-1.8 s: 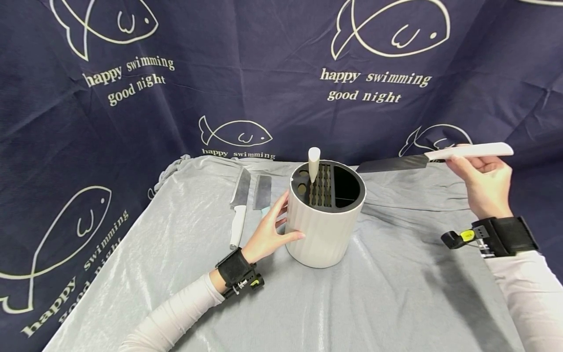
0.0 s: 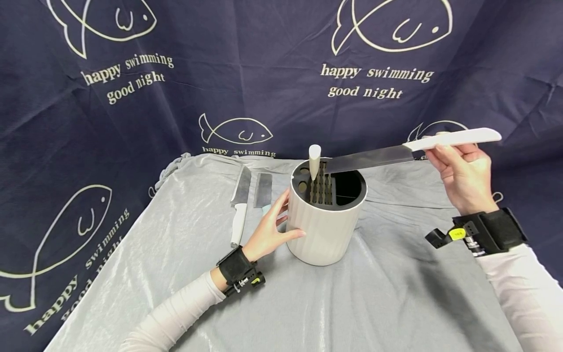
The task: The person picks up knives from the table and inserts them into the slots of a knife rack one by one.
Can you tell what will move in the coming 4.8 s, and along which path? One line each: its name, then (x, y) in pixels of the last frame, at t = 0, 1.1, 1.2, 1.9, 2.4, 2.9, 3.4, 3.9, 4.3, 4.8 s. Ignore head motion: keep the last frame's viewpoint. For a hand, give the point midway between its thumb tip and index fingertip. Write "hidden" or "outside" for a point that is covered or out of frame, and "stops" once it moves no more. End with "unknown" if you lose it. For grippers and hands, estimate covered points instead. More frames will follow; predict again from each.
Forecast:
knife with pale pink handle: (413, 149) (399, 133) (398, 132) (386, 118) (376, 111) (366, 117) (359, 125) (351, 130) (347, 132) (344, 138)
right hand: (439, 139) (424, 117) (422, 115) (408, 99) (395, 89) (378, 98) (365, 112) (350, 128) (341, 140) (334, 151)

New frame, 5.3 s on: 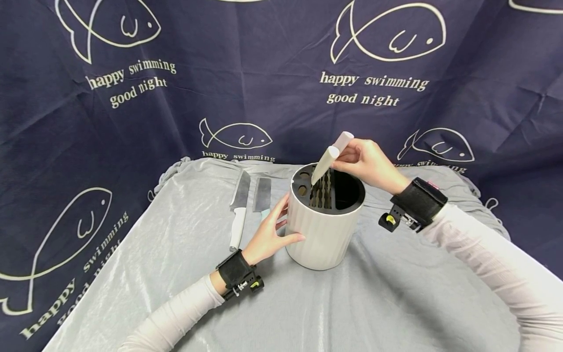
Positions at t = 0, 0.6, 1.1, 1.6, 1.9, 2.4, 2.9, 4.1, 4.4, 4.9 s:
knife with pale pink handle: (340, 145) (337, 145) (335, 144) (334, 145) (327, 146) stops
left hand: (293, 215) (293, 214) (293, 214) (292, 214) (293, 215) (293, 215) (292, 214) (286, 215) (262, 208) (231, 216)
right hand: (329, 160) (326, 161) (325, 162) (325, 162) (338, 158) (358, 166) (361, 183) (352, 199) stops

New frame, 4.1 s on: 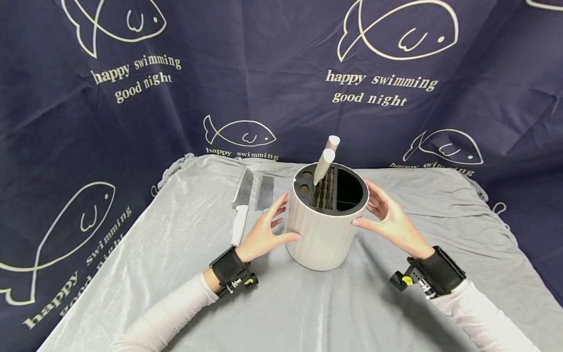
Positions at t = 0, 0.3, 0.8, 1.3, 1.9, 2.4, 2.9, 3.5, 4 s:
large chef's knife with white handle: (242, 206) (242, 206) (242, 206) (242, 206) (242, 206) (242, 196) (236, 182) stops
left hand: (289, 214) (264, 207) (233, 215) (237, 229) (235, 228) (233, 211) (225, 187) (223, 179) (223, 178)

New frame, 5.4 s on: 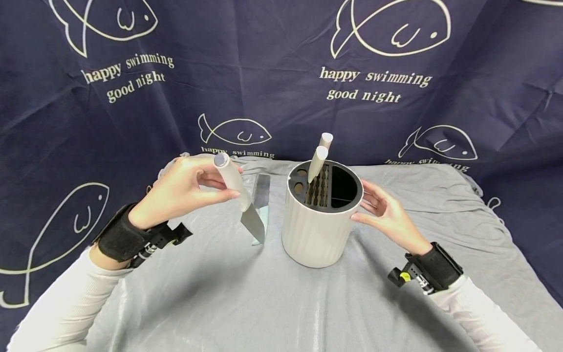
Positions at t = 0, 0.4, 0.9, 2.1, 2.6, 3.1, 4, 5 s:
large chef's knife with white handle: (244, 200) (255, 213) (268, 219) (294, 224) (297, 225) (321, 222) (370, 209) (413, 191)
left hand: (234, 189) (246, 206) (262, 216) (291, 226) (294, 222) (287, 196) (285, 189) (290, 197)
right hand: (354, 199) (356, 198) (357, 189) (283, 236) (287, 235) (312, 225) (370, 200) (420, 179)

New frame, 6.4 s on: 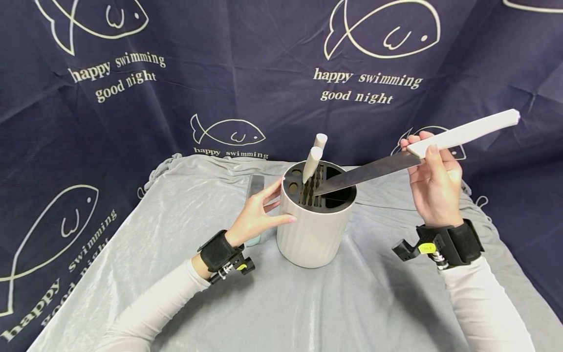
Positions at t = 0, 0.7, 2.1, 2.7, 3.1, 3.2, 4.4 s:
large chef's knife with white handle: (416, 153) (406, 132) (376, 116) (339, 144) (336, 149) (334, 151) (322, 166)
right hand: (426, 139) (413, 115) (375, 102) (331, 139) (326, 147) (324, 150) (313, 172)

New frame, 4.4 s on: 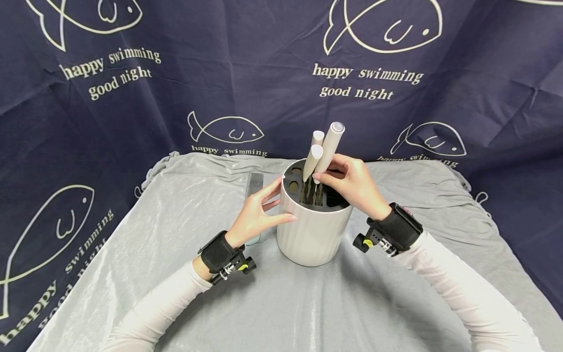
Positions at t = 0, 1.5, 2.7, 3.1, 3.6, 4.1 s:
left hand: (286, 196) (286, 196) (266, 194) (263, 202) (253, 219) (260, 231)
right hand: (313, 170) (349, 175) (344, 191) stops

